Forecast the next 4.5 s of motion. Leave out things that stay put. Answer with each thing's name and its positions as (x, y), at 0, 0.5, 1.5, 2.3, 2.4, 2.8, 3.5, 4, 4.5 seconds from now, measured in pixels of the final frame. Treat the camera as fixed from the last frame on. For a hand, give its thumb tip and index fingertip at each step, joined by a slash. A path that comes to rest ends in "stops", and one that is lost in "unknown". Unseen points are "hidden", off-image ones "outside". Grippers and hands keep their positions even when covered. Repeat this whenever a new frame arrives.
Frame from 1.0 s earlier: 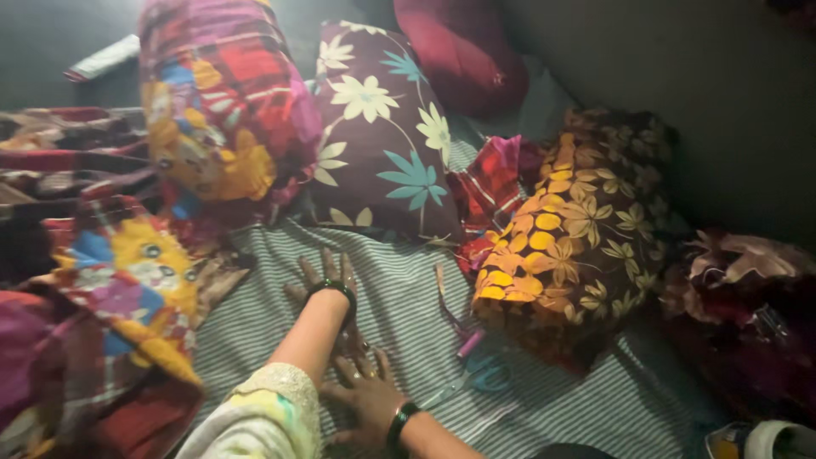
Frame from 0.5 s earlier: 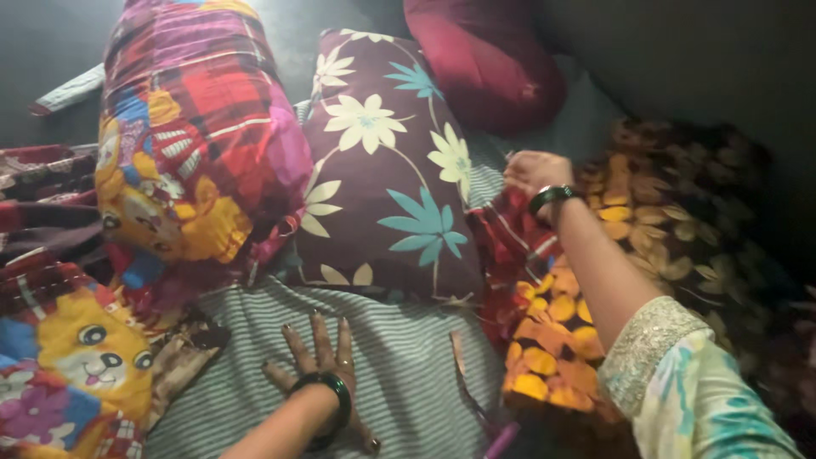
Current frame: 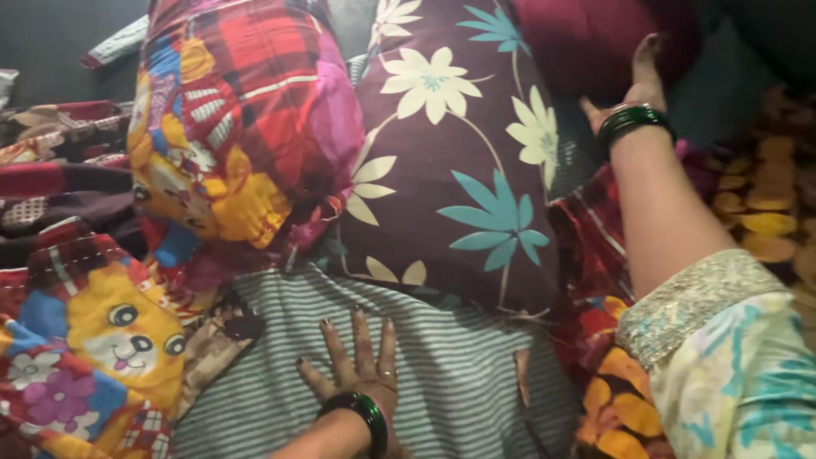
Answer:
maroon bolster pillow: (599, 32) (599, 23) (425, 372) (534, 410) (540, 430) outside (456, 457) stops
left hand: outside/(383, 324) (371, 388)/(387, 332) outside/(351, 432) outside outside outside outside outside outside
right hand: (656, 32)/(647, 63) (709, 3)/(706, 29) outside outside outside outside outside outside outside/(492, 396)

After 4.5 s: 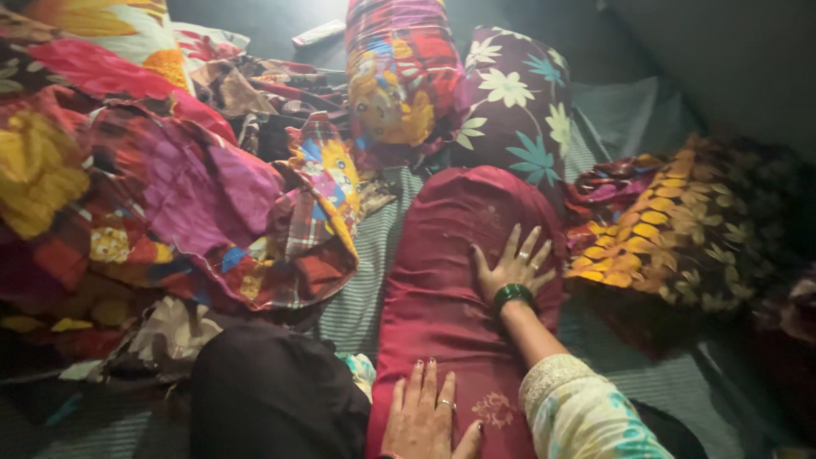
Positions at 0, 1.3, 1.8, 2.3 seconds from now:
left hand: (476, 430)/(445, 374) (468, 368)/(457, 317) (466, 334)/(464, 281) (337, 281)/(338, 272)
right hand: (472, 252)/(520, 226) (462, 316)/(496, 286) (464, 309)/(504, 281) (461, 309)/(505, 282)

